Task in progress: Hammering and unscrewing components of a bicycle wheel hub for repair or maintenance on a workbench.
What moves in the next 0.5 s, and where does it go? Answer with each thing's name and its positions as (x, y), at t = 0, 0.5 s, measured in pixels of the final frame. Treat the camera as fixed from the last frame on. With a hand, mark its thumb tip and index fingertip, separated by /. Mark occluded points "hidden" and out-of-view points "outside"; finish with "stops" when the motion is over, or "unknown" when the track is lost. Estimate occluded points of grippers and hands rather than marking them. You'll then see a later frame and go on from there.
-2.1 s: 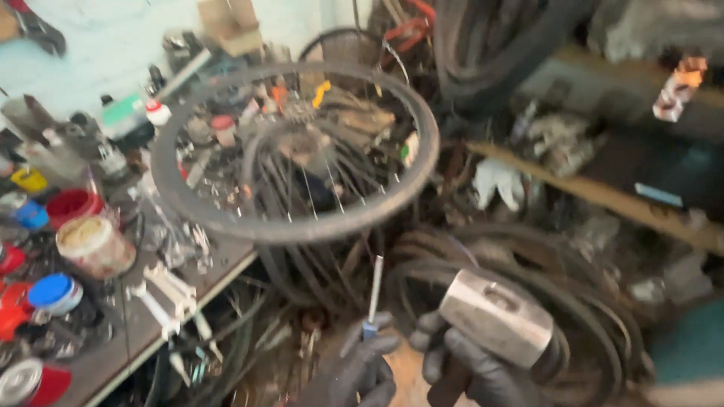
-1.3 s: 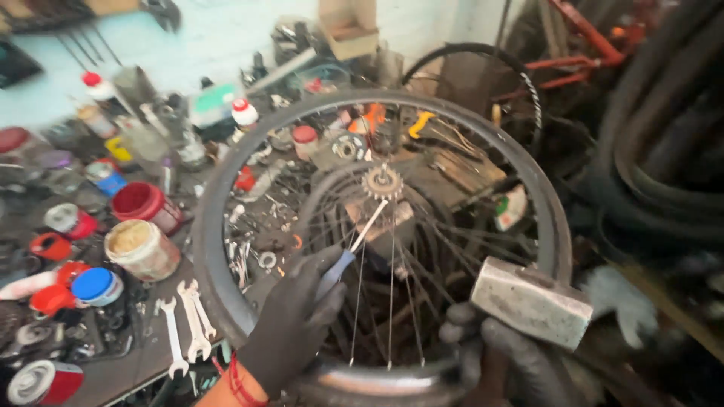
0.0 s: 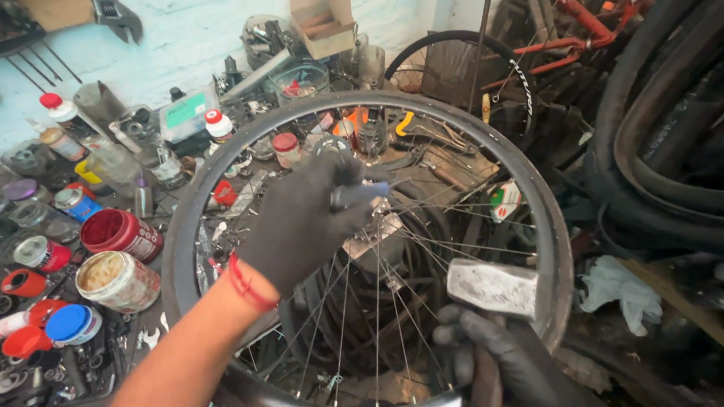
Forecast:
blue-handled screwdriver: (366, 193) (373, 139)
left hand: (369, 202)/(357, 186) (398, 153)/(399, 132)

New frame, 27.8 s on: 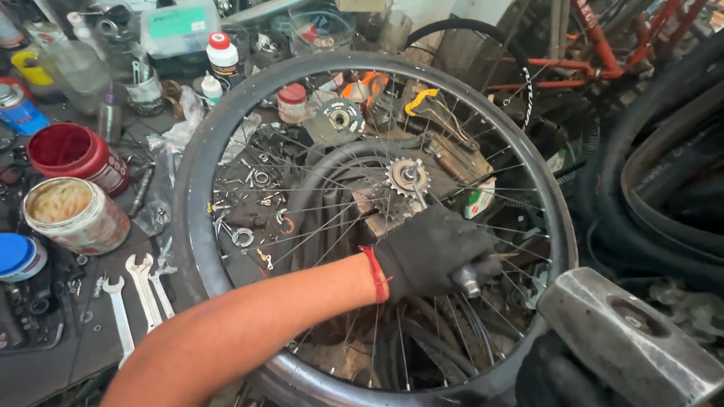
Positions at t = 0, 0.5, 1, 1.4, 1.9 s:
blue-handled screwdriver: (446, 242) (422, 201) (434, 173) (448, 144) (376, 70)
left hand: (494, 266)/(478, 253) (463, 192)/(453, 201) (473, 159)/(471, 172) (484, 142)/(471, 154) (418, 67)/(407, 92)

